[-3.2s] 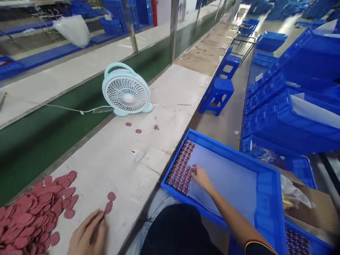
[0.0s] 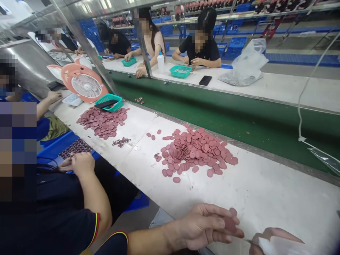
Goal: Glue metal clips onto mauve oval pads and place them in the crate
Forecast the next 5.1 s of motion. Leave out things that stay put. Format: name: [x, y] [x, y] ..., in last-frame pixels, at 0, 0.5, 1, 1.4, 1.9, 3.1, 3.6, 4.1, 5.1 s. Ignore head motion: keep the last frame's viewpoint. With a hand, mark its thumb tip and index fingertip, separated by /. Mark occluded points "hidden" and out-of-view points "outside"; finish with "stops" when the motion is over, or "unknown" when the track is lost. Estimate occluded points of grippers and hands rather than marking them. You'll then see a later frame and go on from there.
clear glue bottle: hidden outside outside outside outside hidden hidden [310, 235] [310, 235]
mauve oval pad: [229, 225] [232, 229] [232, 228] [232, 229] [233, 230] hidden hidden hidden [213, 222]
bunch of metal clips: [139, 101] [139, 101] [139, 101] [139, 101] [139, 101] [157, 104] [181, 113] [216, 126] [262, 229]
left hand: [228, 224]/[231, 216] [231, 231]/[235, 221] stops

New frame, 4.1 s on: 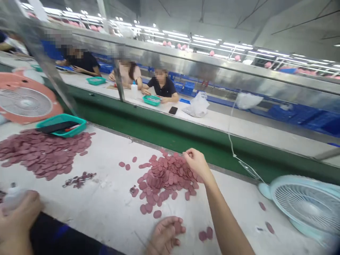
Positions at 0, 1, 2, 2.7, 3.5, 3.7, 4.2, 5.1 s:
mauve oval pad: hidden [195, 253] outside outside outside outside outside outside
bunch of metal clips: [189, 154] [230, 239] stops
right hand: [182, 155]/[184, 158] outside outside outside outside outside outside outside

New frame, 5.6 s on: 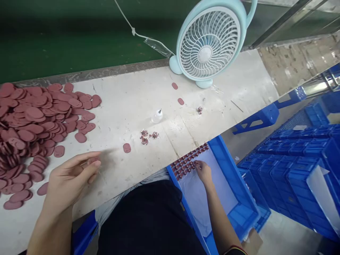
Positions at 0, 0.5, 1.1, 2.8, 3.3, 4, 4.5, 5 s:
clear glue bottle: [157, 117] [157, 117] [157, 117] [161, 172] [163, 174] [171, 137] [170, 127] [170, 127]
mauve oval pad: [93, 161] [91, 161] [93, 168] [122, 182] [122, 183] [119, 181] [111, 179] [110, 180]
left hand: [102, 160]/[101, 152] [90, 161]/[89, 152] [89, 170]/[89, 164] [115, 190]/[119, 175] [115, 189]/[119, 174] [112, 187]/[114, 173] [102, 185]/[106, 173] [103, 184]/[108, 173]
right hand: [197, 160]/[197, 159] [196, 160]/[197, 158] [202, 151]/[201, 151] [137, 183]/[133, 166] [138, 184]/[132, 168] [170, 130]/[158, 131] [151, 141]/[149, 135] [148, 145]/[148, 142]

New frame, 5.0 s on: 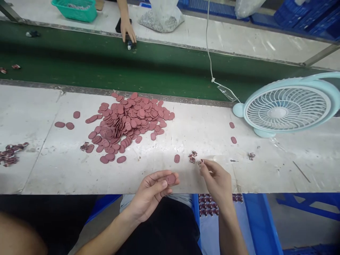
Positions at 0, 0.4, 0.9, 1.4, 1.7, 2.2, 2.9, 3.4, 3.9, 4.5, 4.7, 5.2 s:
mauve oval pad: [170, 179] [179, 185] [180, 185] [181, 186] [181, 186] [179, 183] [209, 194] [250, 214] [233, 211] [231, 208] [232, 208] hidden
mauve oval pad: [177, 159] [177, 159] [177, 159] [177, 159] [177, 159] [177, 159] [177, 159] [174, 156] [166, 165] [164, 169] [161, 166] [170, 179]
metal clip: [201, 163] [182, 183] [182, 183] [183, 184] [183, 183] [181, 180] [213, 191] [246, 216] [231, 211] [228, 209] [229, 208] hidden
left hand: [170, 180]/[172, 173] [175, 189]/[177, 178] [177, 189]/[174, 187] [179, 190]/[177, 192] [178, 191]/[177, 193] [177, 188]/[176, 191] [167, 168]/[170, 162] [182, 165]/[187, 157] [173, 168]/[173, 160] [174, 174]/[172, 167] [168, 168]/[168, 161] [175, 181]/[175, 169]
right hand: [201, 166]/[199, 163] [184, 190]/[181, 182] [185, 189]/[181, 182] [186, 190]/[183, 184] [185, 188]/[182, 184] [182, 185]/[180, 182] [218, 198]/[217, 191] [254, 217]/[253, 217] [233, 207]/[233, 206] [231, 206]/[231, 205] [235, 206]/[235, 205] [252, 187]/[224, 178]

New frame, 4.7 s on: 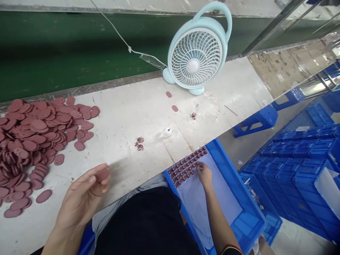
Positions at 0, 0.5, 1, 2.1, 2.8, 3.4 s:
clear glue bottle: [166, 132] [166, 132] [159, 152] [146, 176] [147, 178] [168, 134]
mauve oval pad: [103, 174] [107, 184] [96, 187] [90, 195] [91, 193] [90, 190]
left hand: [97, 176]/[102, 167] [108, 186]/[109, 172] [104, 189]/[107, 173] [92, 191]/[106, 179] [90, 190]/[107, 178] [92, 189]/[101, 178]
right hand: [199, 162]/[200, 161] [188, 146]/[168, 150] [150, 149]/[138, 153] [111, 190]/[113, 173] [116, 189]/[113, 175] [163, 131]/[159, 127]

